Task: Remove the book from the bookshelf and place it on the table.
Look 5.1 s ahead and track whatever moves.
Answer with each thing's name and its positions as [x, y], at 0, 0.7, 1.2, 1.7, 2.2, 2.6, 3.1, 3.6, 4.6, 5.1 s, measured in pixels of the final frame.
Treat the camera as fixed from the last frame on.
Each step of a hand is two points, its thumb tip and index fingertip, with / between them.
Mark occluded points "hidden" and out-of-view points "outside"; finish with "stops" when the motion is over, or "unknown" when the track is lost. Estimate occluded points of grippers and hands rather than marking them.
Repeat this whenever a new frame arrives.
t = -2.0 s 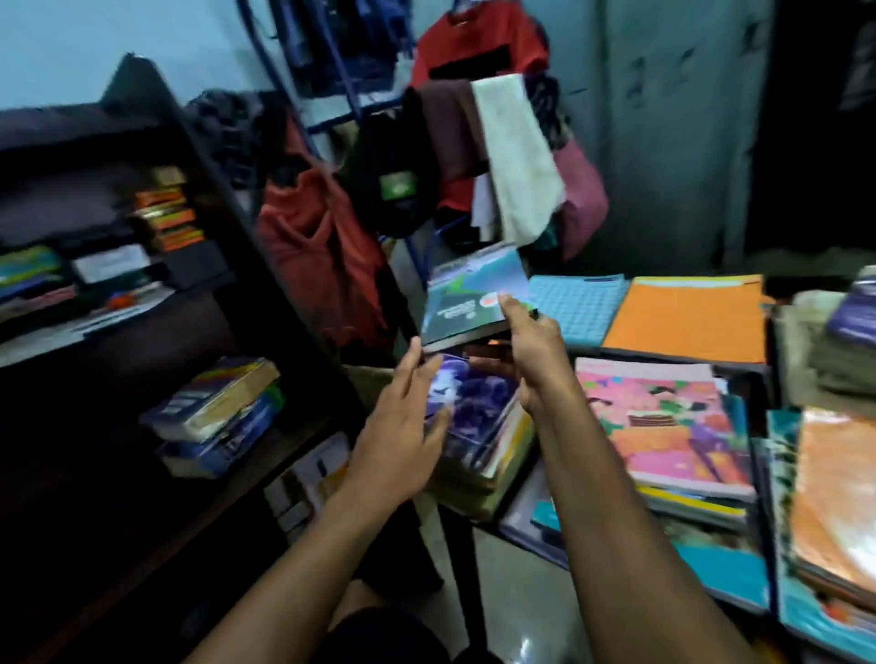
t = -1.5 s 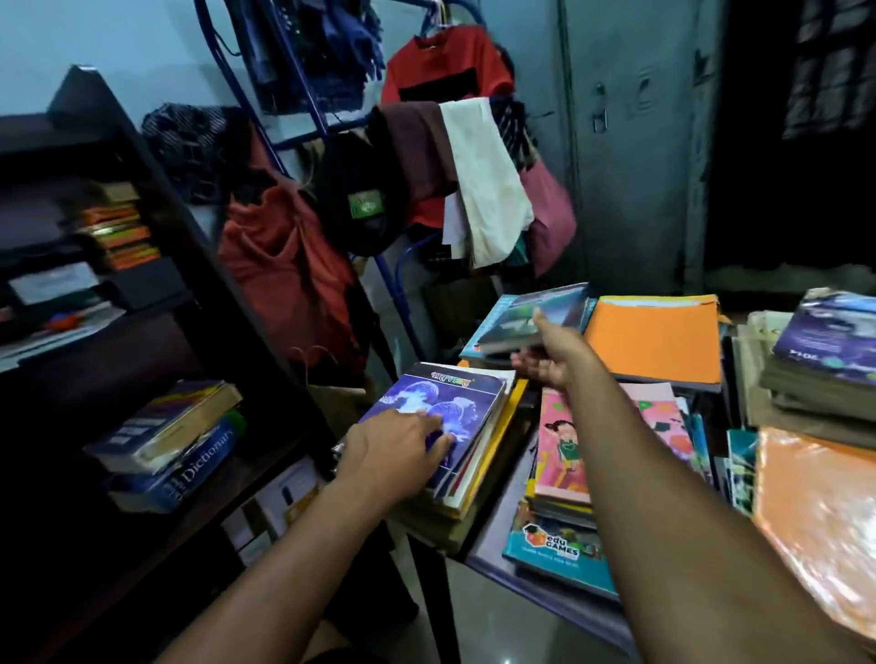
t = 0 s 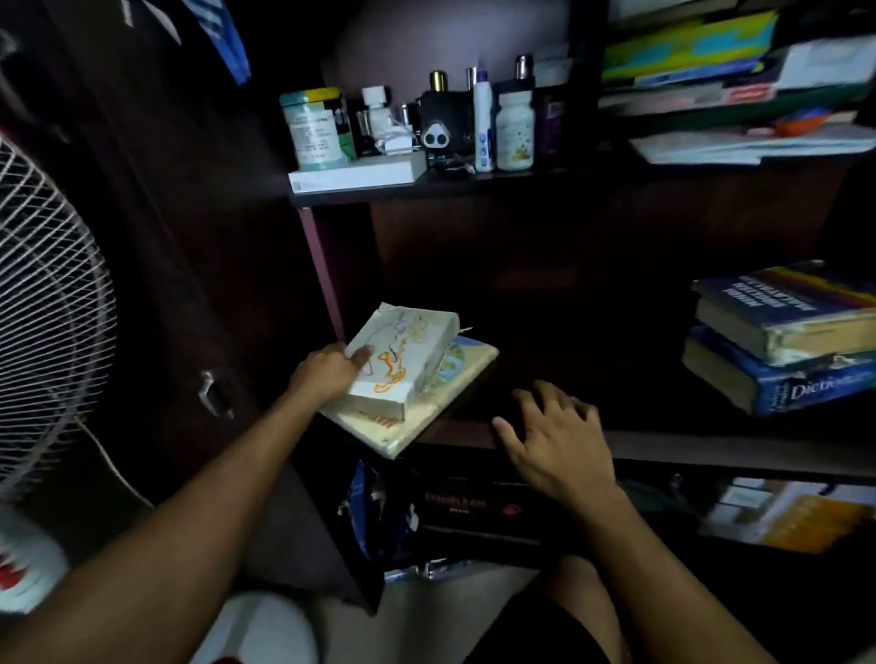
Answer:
white scribbled book stacked with cream book: [404, 363] [758, 553] hidden hidden hidden hidden hidden hidden hidden hidden
Hindi-English-Malayalam dictionary: [791, 309] [791, 309] [791, 309] [791, 309] [791, 309] [791, 309] [792, 308] outside hidden hidden
blue Oxford English dictionary: [780, 378] [780, 378] [780, 378] [780, 378] [780, 378] [780, 378] [770, 376] outside hidden hidden
left hand: [372, 347]/[352, 361] [742, 565]/[693, 507] unknown
right hand: [501, 417]/[517, 394] [758, 562]/[775, 540] unknown

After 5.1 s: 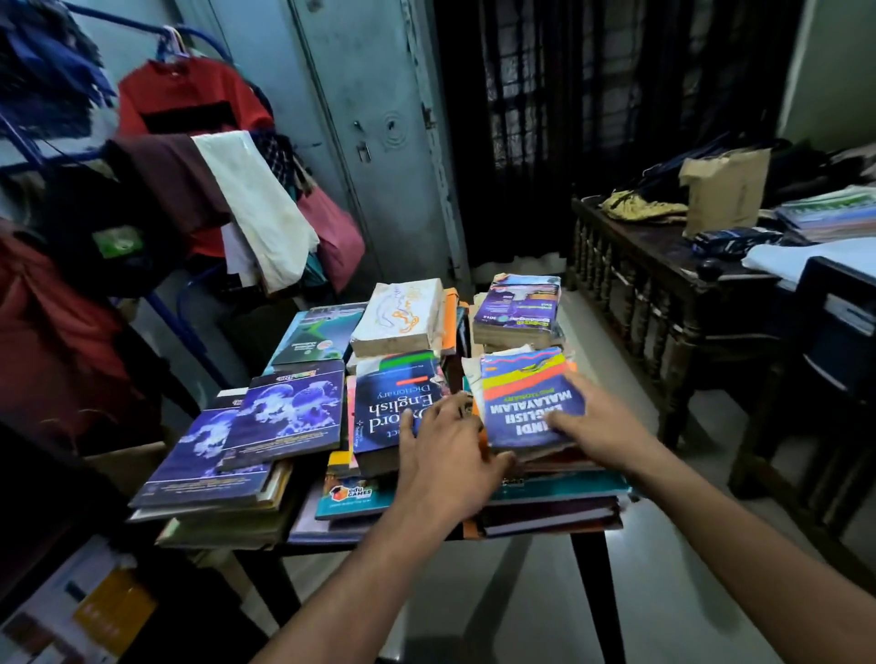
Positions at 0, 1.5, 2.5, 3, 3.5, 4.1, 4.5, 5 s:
Hindi-English-Malayalam dictionary: [528, 397] hidden hidden hidden [452, 407] stops
maroon hardcover book: hidden hidden hidden outside outside [247, 340] [279, 331] [273, 339]
right hand: [546, 417]/[547, 382] outside outside outside [67, 474]/[53, 461] [280, 333]/[281, 339] [280, 345]/[294, 341] [157, 361]/[163, 340]

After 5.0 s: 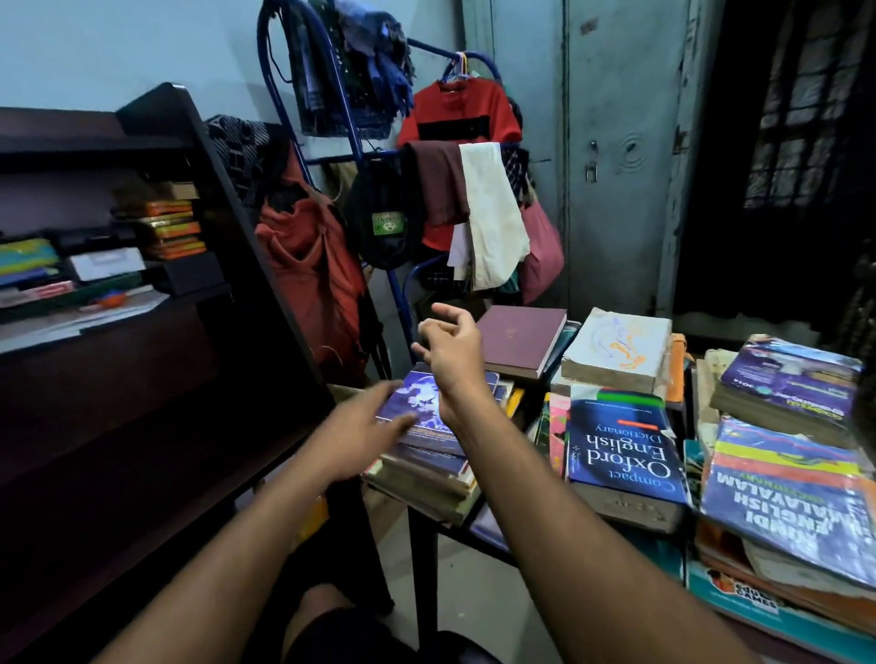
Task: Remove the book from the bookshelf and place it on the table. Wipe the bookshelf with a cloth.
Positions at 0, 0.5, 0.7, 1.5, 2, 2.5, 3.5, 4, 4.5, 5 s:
blue cloth: hidden hidden hidden hidden [138, 337] [272, 432] [122, 490] [234, 380] [302, 422] [143, 541]
left hand: [418, 417]/[405, 385] outside unknown
right hand: [424, 330]/[431, 313] outside unknown

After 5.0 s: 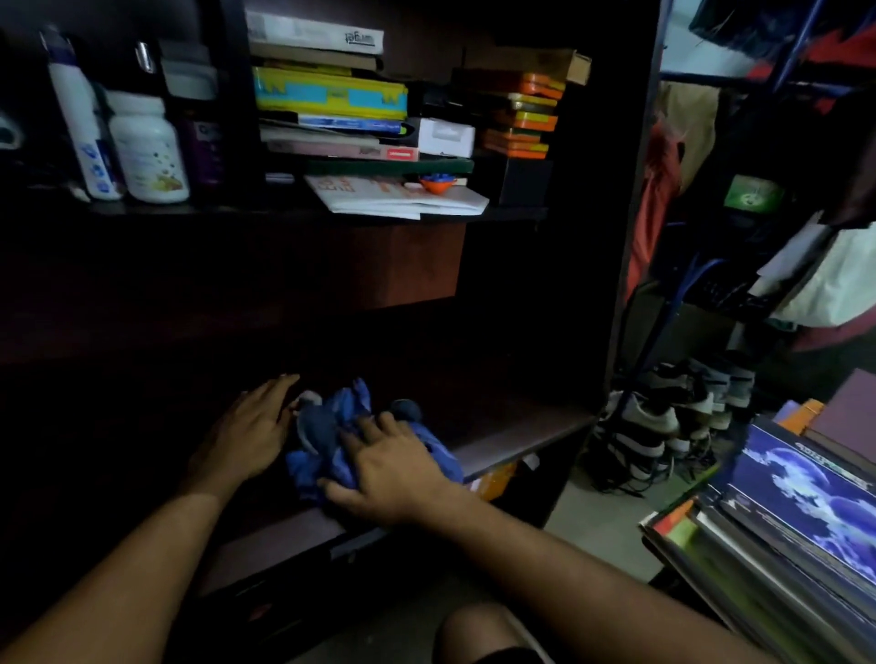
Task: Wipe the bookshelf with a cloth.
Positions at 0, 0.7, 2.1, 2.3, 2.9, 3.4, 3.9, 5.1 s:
blue cloth: [363, 441] [362, 326] [441, 402] [457, 412] [293, 337] [194, 459] [341, 382] outside
left hand: [292, 406]/[297, 378] [227, 390]/[223, 360] [210, 435]/[205, 404] [211, 431]/[205, 405] [33, 429]/outside outside outside outside
right hand: [330, 479]/[356, 442] [334, 352]/[346, 325] [404, 415]/[422, 384] [412, 423]/[443, 395] [235, 337]/[267, 334] [134, 527]/[147, 460] [294, 401]/[305, 364] outside

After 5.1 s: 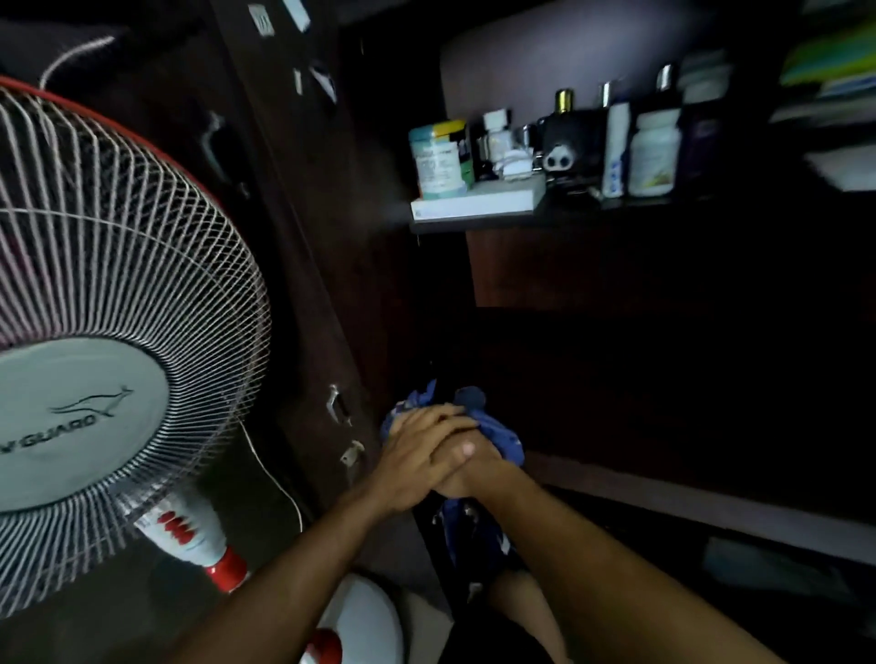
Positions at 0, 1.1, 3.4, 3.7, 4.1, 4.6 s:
blue cloth: [454, 424] [488, 249] outside outside outside [862, 454]
left hand: [469, 434]/[468, 412] [526, 376]/[518, 344] [726, 375]/[700, 342] [725, 389]/[714, 359] [727, 442]/[714, 400] [691, 442]/[687, 413]
right hand: [426, 457]/[422, 434] [498, 264]/[494, 244] outside outside outside [801, 475]/[834, 451]

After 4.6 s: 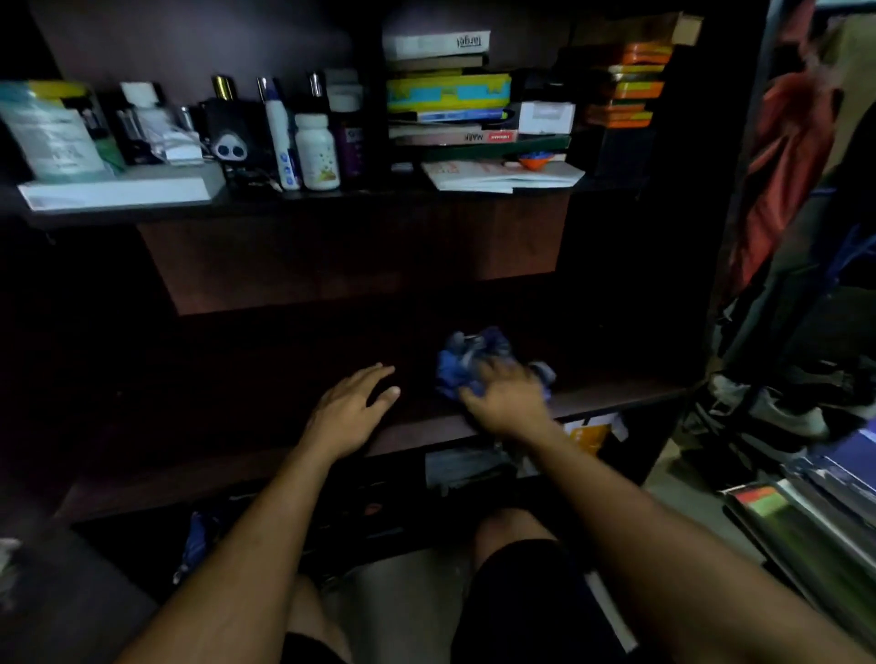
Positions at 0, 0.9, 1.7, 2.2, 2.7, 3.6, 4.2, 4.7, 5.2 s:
blue cloth: [486, 364] [417, 344] [376, 329] [401, 408] [140, 391] outside outside hidden hidden
left hand: [395, 390]/[391, 369] [273, 409]/[266, 380] [255, 389]/[236, 360] [314, 417]/[300, 398] [168, 308]/[180, 261] unknown
right hand: [460, 389]/[476, 367] [392, 365]/[413, 341] [361, 354]/[381, 332] [373, 440]/[392, 413] [170, 382]/[220, 277] outside outside [392, 86]/outside outside

